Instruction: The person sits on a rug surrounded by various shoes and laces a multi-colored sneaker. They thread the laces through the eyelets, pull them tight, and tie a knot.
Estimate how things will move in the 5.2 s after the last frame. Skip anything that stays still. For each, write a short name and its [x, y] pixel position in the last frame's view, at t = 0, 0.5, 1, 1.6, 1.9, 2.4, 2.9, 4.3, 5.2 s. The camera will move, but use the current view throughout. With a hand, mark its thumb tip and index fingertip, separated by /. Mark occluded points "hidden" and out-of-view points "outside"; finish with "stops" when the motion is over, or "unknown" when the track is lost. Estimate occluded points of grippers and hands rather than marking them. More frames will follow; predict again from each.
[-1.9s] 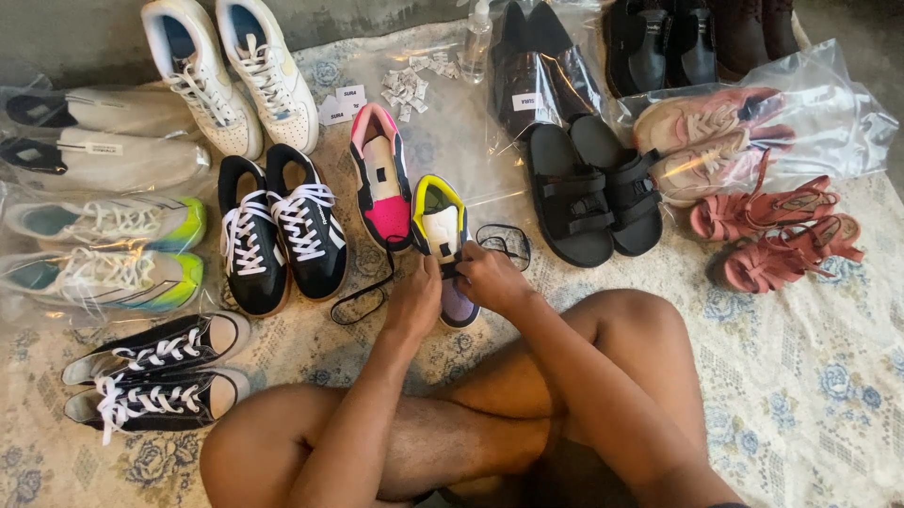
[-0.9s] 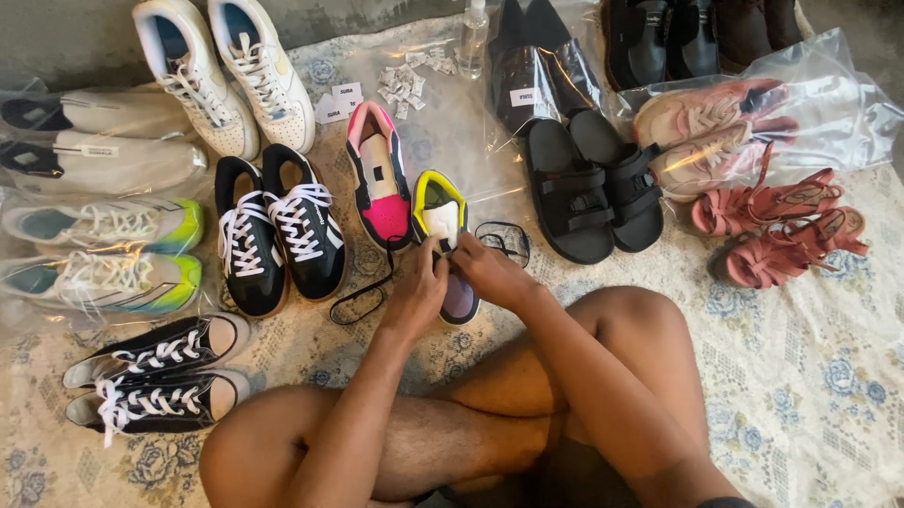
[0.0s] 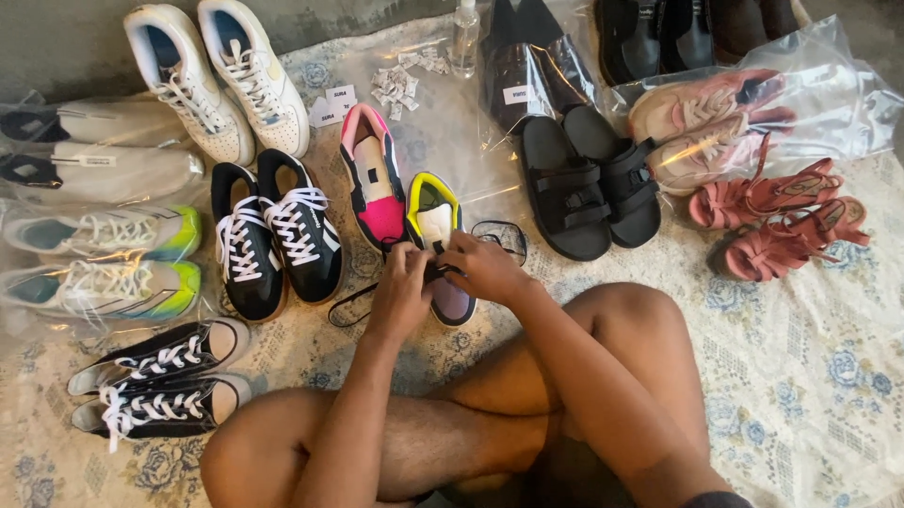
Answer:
left hand: [424, 285]/[426, 262] [449, 294]/[427, 251] [445, 292]/[434, 260] [432, 275]/[429, 274] [433, 273]/[428, 274] [434, 267]/[428, 262] [429, 268]/[431, 267] [435, 267]/[430, 274] [426, 260]/[424, 253]
right hand: [448, 278]/[447, 266] [448, 272]/[455, 269] [460, 265]/[466, 263] [459, 276]/[458, 269] [461, 277]/[460, 272] [455, 272]/[460, 270] [453, 264]/[458, 265] [453, 265]/[461, 266] [453, 263]/[454, 252]

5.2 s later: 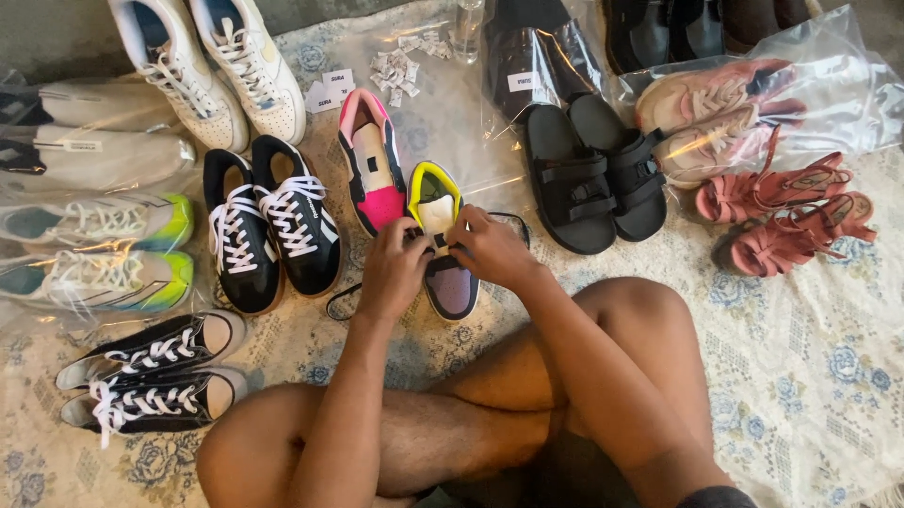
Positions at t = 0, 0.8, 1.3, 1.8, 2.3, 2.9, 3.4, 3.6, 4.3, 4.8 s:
left hand: [428, 249]/[426, 241] [432, 241]/[432, 244] [437, 247]/[434, 247] [408, 265]/[409, 282] [387, 244]/[404, 258] [330, 238]/[343, 256] [391, 274]/[371, 267] [429, 256]/[413, 254] [436, 286]/[438, 290] [452, 322]/[446, 324]
right hand: [455, 252]/[456, 241] [447, 242]/[452, 234] [448, 247]/[455, 243] [469, 237]/[471, 248] [493, 205]/[486, 228] [504, 194]/[500, 217] [476, 238]/[489, 234] [453, 265]/[469, 254] [462, 241]/[468, 253] [469, 222]/[474, 245]

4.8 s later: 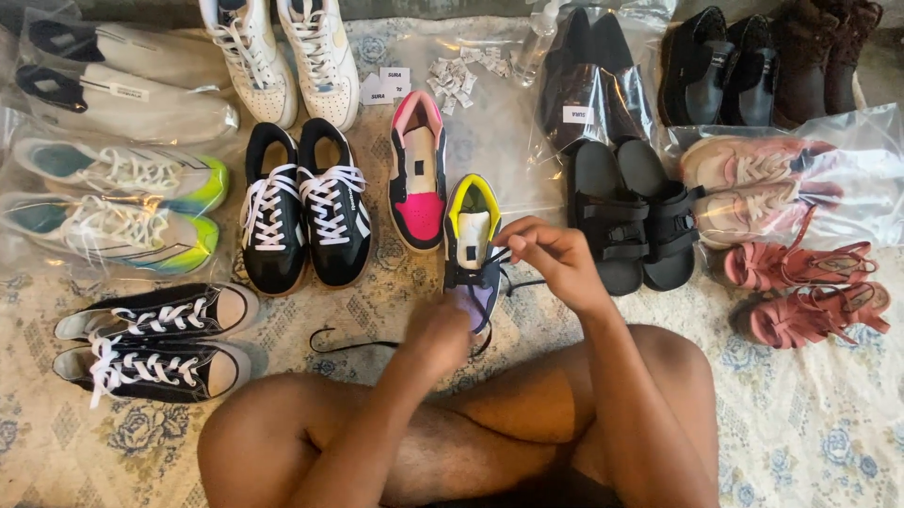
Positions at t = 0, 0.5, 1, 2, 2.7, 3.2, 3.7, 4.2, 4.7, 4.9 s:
black shoelace: [480, 274] [496, 266] [478, 263] [473, 235] [471, 246] [476, 280] [475, 267] [471, 256] [470, 263] [468, 269]
left hand: [465, 334]/[458, 335] [496, 271]/[498, 265] [435, 282]/[428, 294] [426, 231]/[424, 220] [459, 249]/[469, 243] [495, 298]/[497, 236] [461, 259]/[465, 248] [364, 208]/[382, 243] [209, 201]/[227, 224] [170, 209]/[188, 234]
right hand: [514, 241]/[513, 264] [517, 248]/[518, 281] [606, 227]/[599, 268] [792, 226]/[761, 272] [745, 227]/[692, 265] [527, 237]/[476, 281] [520, 234]/[478, 274] [543, 270]/[525, 265] [559, 270]/[543, 259] [534, 291]/[519, 282]

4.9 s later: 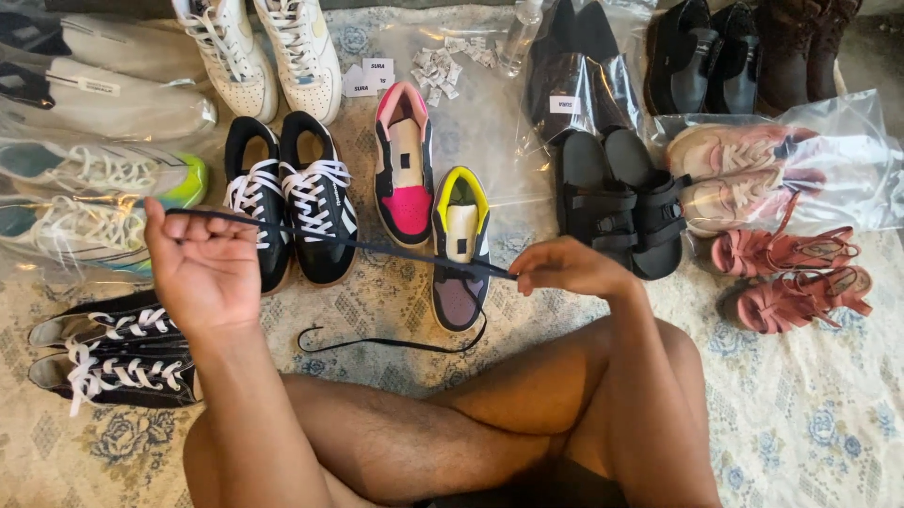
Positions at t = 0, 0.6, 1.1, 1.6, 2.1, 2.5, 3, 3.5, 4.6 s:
black shoelace: [460, 265] [461, 267] [460, 271] [489, 274] [467, 275] stops
left hand: [148, 207]/[168, 233] [189, 195]/[216, 234] [364, 211]/[347, 211] [496, 283]/[489, 279] [440, 287]/[438, 294] [362, 288]/[363, 298] [315, 282]/[319, 287] [402, 281]/[388, 295] [361, 222]/[365, 217]
right hand: [527, 286]/[512, 277] [508, 276]/[501, 276] [507, 280]/[498, 282] [506, 280]/[500, 284] [516, 279]/[510, 277] [522, 283]/[526, 281] [527, 281]/[530, 282] [526, 284]/[528, 282] [526, 296]/[522, 294]

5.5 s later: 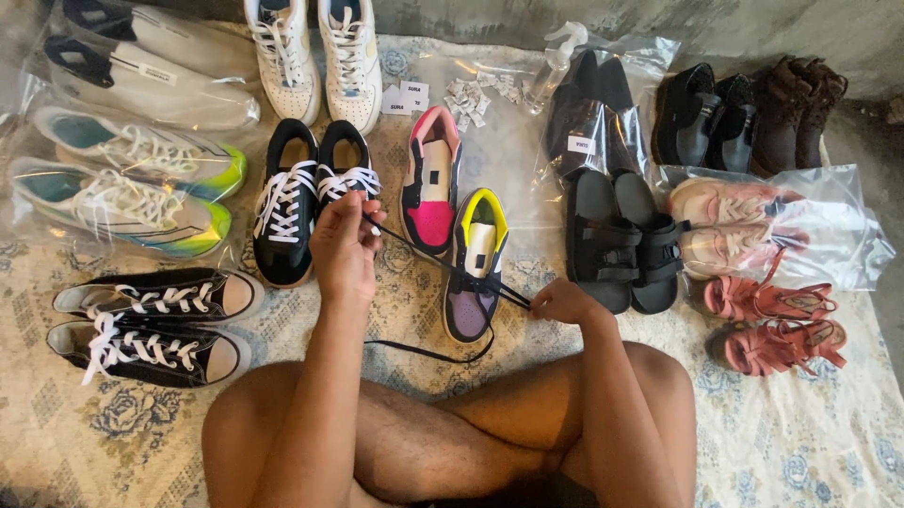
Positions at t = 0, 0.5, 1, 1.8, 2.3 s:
left hand: [350, 196]/[357, 196] [445, 265]/[446, 263] [452, 266]/[454, 267] stops
right hand: [525, 311]/[530, 308] [531, 285]/[526, 274] [501, 272]/[493, 262] [484, 270]/[475, 262] [473, 272]/[468, 268]

